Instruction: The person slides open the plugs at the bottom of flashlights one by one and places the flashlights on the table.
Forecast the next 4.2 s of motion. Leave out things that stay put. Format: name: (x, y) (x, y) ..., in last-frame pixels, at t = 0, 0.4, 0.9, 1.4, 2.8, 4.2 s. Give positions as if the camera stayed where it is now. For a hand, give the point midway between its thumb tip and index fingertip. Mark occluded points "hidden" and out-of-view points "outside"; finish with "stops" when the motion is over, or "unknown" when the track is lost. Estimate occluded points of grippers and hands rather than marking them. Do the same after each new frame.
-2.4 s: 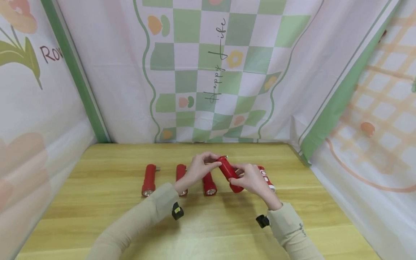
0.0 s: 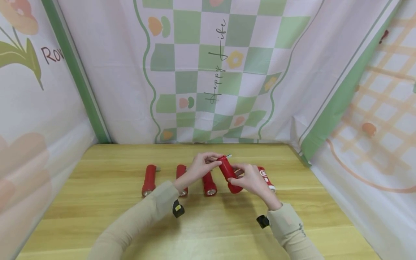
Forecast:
left hand: (231, 159) (232, 159) (233, 158) (234, 157) (238, 159) (240, 163)

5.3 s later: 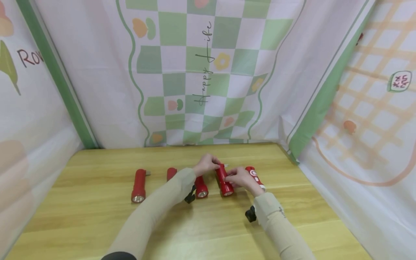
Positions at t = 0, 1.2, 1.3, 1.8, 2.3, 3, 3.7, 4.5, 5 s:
left hand: (229, 166) (229, 169) (229, 168) (228, 168) (227, 162) (237, 158) (249, 161) (246, 160) (251, 163)
right hand: (234, 178) (233, 178) (233, 178) (234, 178) (240, 175) (249, 170) (262, 169) (268, 171) (267, 175)

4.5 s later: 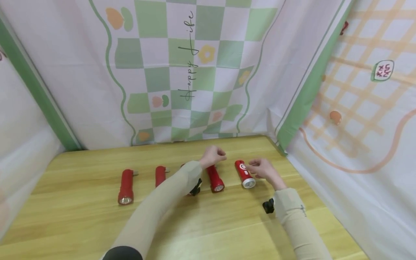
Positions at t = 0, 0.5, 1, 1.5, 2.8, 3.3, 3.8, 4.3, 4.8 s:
red flashlight with white rim and emblem: (245, 174) (245, 174) (246, 173) (246, 173) (246, 172) (247, 170) (246, 169) (245, 168) (242, 165)
left hand: (235, 156) (240, 159) (243, 161) (247, 166) (247, 166) (247, 162) (246, 160) (245, 158) (241, 155)
right hand: (257, 166) (256, 170) (255, 173) (254, 174) (254, 175) (254, 173) (254, 172) (254, 169) (251, 167)

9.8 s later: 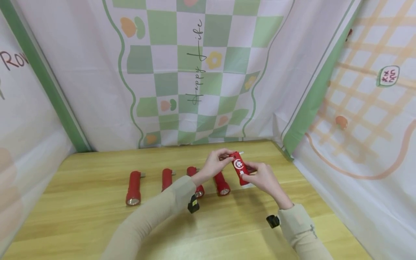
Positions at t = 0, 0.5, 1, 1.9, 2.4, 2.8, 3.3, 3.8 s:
left hand: (243, 155) (244, 155) (245, 153) (249, 155) (248, 157) (248, 157) (249, 159) (250, 162)
right hand: (251, 169) (251, 169) (252, 167) (254, 169) (254, 170) (254, 172) (254, 173) (255, 176)

